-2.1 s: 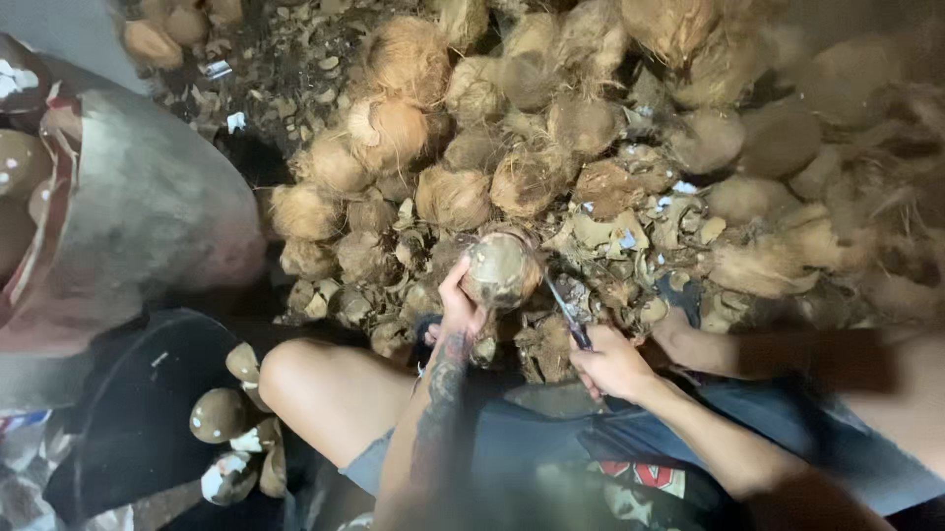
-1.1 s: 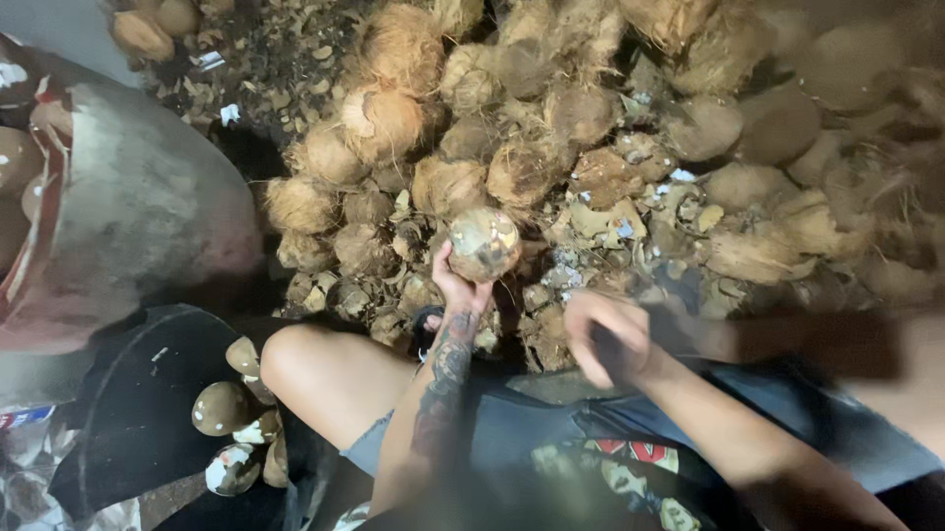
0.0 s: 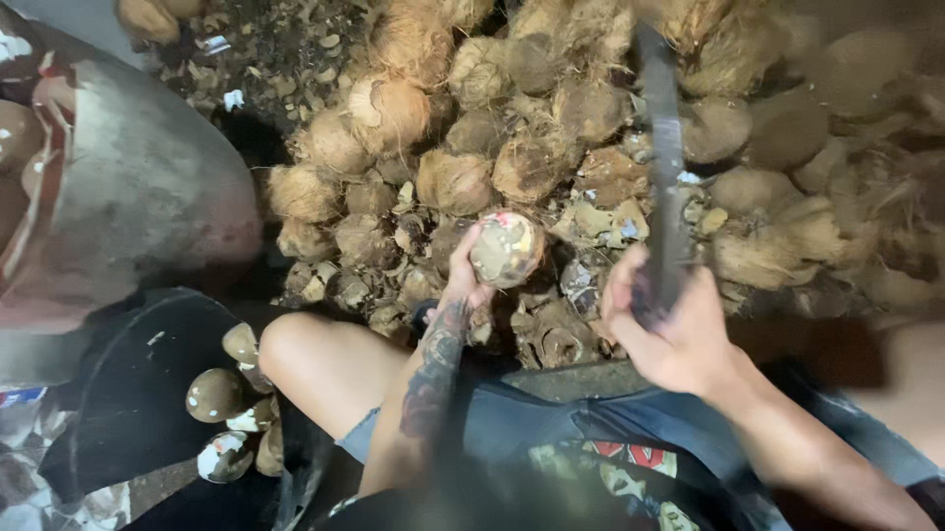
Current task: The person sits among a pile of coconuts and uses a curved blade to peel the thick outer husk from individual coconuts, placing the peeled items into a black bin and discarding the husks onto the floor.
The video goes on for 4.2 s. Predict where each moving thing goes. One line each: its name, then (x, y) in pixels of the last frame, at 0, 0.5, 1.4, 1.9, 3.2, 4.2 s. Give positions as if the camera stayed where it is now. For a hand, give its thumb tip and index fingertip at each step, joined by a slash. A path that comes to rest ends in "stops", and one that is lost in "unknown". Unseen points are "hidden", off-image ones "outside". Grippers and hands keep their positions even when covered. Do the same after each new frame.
curved machete blade: (664, 184) (535, 273) (594, 256) (554, 285) (579, 298) (710, 214)
peeled coconut with red patches: (505, 248) (493, 236) (496, 235) (503, 255) (477, 232) (505, 251)
left hand: (472, 225)/(494, 221) (464, 229)/(481, 219) (447, 223)/(487, 200) (474, 224)/(496, 229) (441, 224)/(464, 212) (473, 233)/(509, 237)
right hand: (610, 307)/(615, 313) (567, 343)/(572, 340) (566, 298)/(573, 295) (565, 335)/(568, 334) (570, 328)/(575, 341) (620, 314)/(627, 317)

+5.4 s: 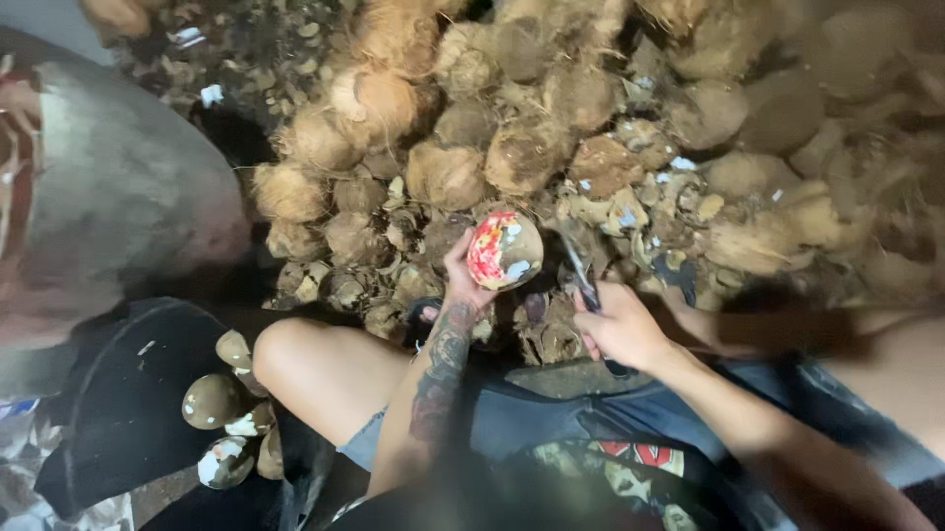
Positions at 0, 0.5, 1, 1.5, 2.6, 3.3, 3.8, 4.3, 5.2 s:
curved machete blade: (583, 280) (574, 266) (539, 233) outside outside outside (253, 476) (180, 259) (211, 174)
peeled coconut with red patches: (503, 249) (492, 234) (410, 201) outside outside outside outside (232, 415) (256, 380)
left hand: (470, 227)/(497, 223) (456, 215)/(490, 211) (357, 209)/(401, 187) outside outside outside outside (234, 395)/(206, 418) (142, 374)/(133, 379)
right hand: (578, 323)/(584, 331) (584, 315)/(591, 333) (556, 284)/(559, 279) outside (397, 530)/outside (394, 525)/(402, 522) (346, 530)/(336, 523) (162, 323)/(180, 313) (153, 202)/(176, 208)

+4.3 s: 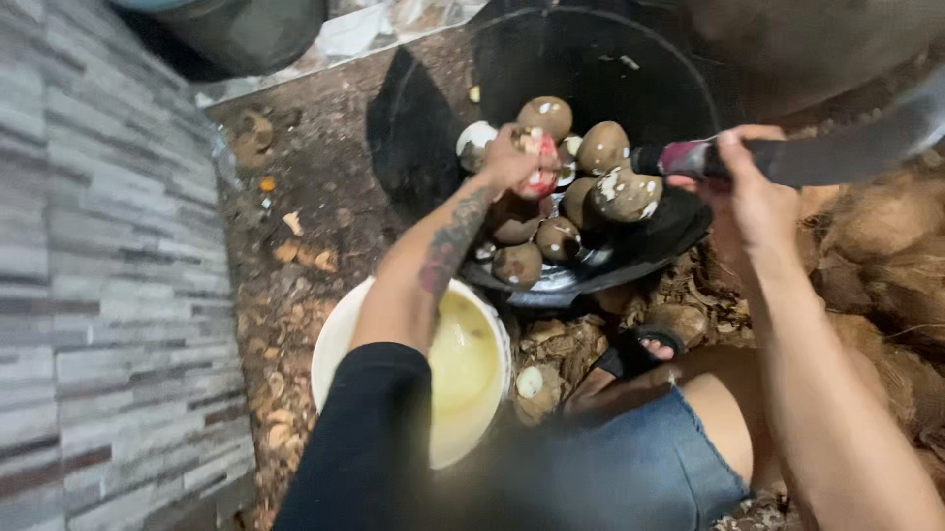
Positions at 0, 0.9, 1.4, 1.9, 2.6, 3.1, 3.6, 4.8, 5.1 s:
curved machete blade: (827, 158) outside outside outside outside outside outside outside outside
peeled coconut with red patches: (533, 162) (572, 182) hidden hidden hidden hidden hidden hidden hidden
fibrous brown coconut: (907, 488) (907, 488) (907, 488) (907, 488) (894, 506) outside (807, 426) (758, 441) (811, 433)
left hand: (557, 163)/(519, 128) (589, 73)/(577, 59) (928, 337)/(927, 322) (777, 301)/(750, 282) (851, 519)/(924, 476) outside (844, 378)/(831, 398) (789, 401)/(774, 400) (833, 386)/(827, 404)
right hand: (720, 135)/(724, 146) outside/(920, 157) outside outside outside outside outside outside outside

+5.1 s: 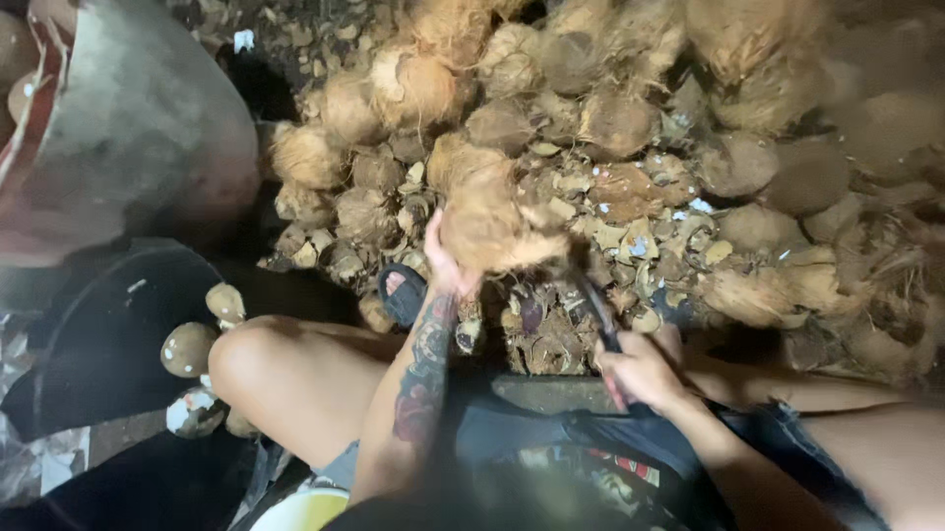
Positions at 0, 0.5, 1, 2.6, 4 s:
curved machete blade: (598, 313) (561, 231) (566, 222) stops
fibrous brown coconut: (484, 224) (498, 265) (529, 292) (547, 239) (545, 295)
left hand: (440, 206)/(469, 201) (472, 241)/(504, 244) (530, 252)/(552, 276) (582, 210)/(608, 221) (526, 284)/(546, 233)
right hand: (595, 352)/(606, 376) (562, 281)/(575, 252) (539, 221)/(523, 243) outside (663, 115)/(660, 209)

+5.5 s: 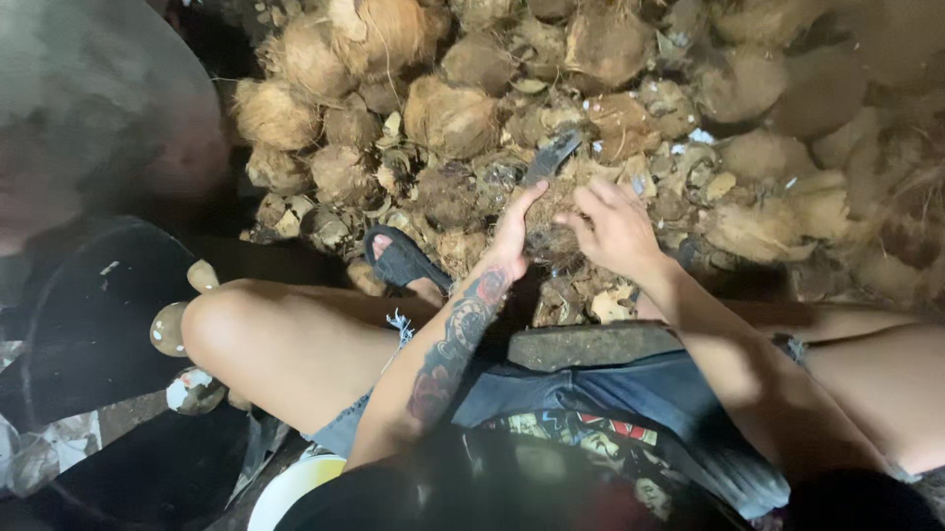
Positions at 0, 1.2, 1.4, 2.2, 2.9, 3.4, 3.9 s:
fibrous brown coconut: (554, 229) (560, 235) (544, 236) (552, 240) (568, 248) (562, 237) (571, 219)
left hand: (552, 185)/(555, 194) (535, 194)/(555, 190) (510, 195)/(544, 201) (558, 259)/(551, 202) (565, 296)/(573, 212) (574, 278)/(563, 207) (581, 265)/(572, 180)
right hand: (563, 220)/(586, 215) (667, 175)/(675, 167) (626, 177)/(632, 178) (560, 219)/(567, 208) (616, 214)/(615, 199) (577, 217)/(586, 218) (597, 199)/(602, 182)

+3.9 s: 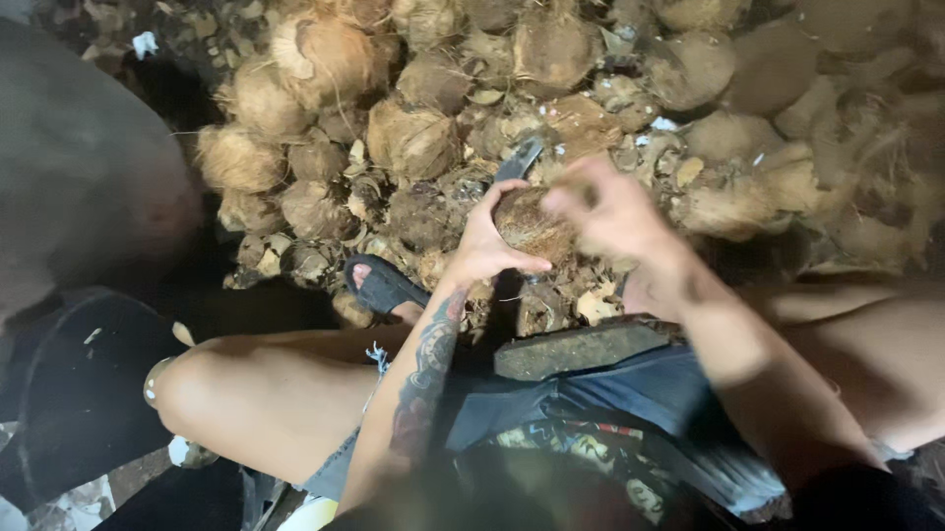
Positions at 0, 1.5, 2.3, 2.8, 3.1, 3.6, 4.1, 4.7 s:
curved machete blade: (515, 165) (515, 165) (549, 205) (524, 277) (672, 352) (634, 317) (605, 375) (535, 250)
fibrous brown coconut: (533, 224) (445, 206) (461, 213) (463, 234) (468, 230) (473, 236) (469, 237) (467, 229)
left hand: (550, 269)/(529, 185) (396, 177)/(432, 172) (412, 194)/(453, 193) (423, 198)/(452, 198) (428, 201)/(457, 202) (433, 206)/(462, 207) (428, 202)/(460, 209) (419, 203)/(462, 198)
right hand: (558, 200)/(561, 181) (592, 205)/(587, 208) (543, 238)/(549, 244) (556, 333)/(561, 339) (547, 326)/(562, 339) (544, 329)/(550, 339) (544, 345)/(547, 335) (552, 328)/(557, 329)

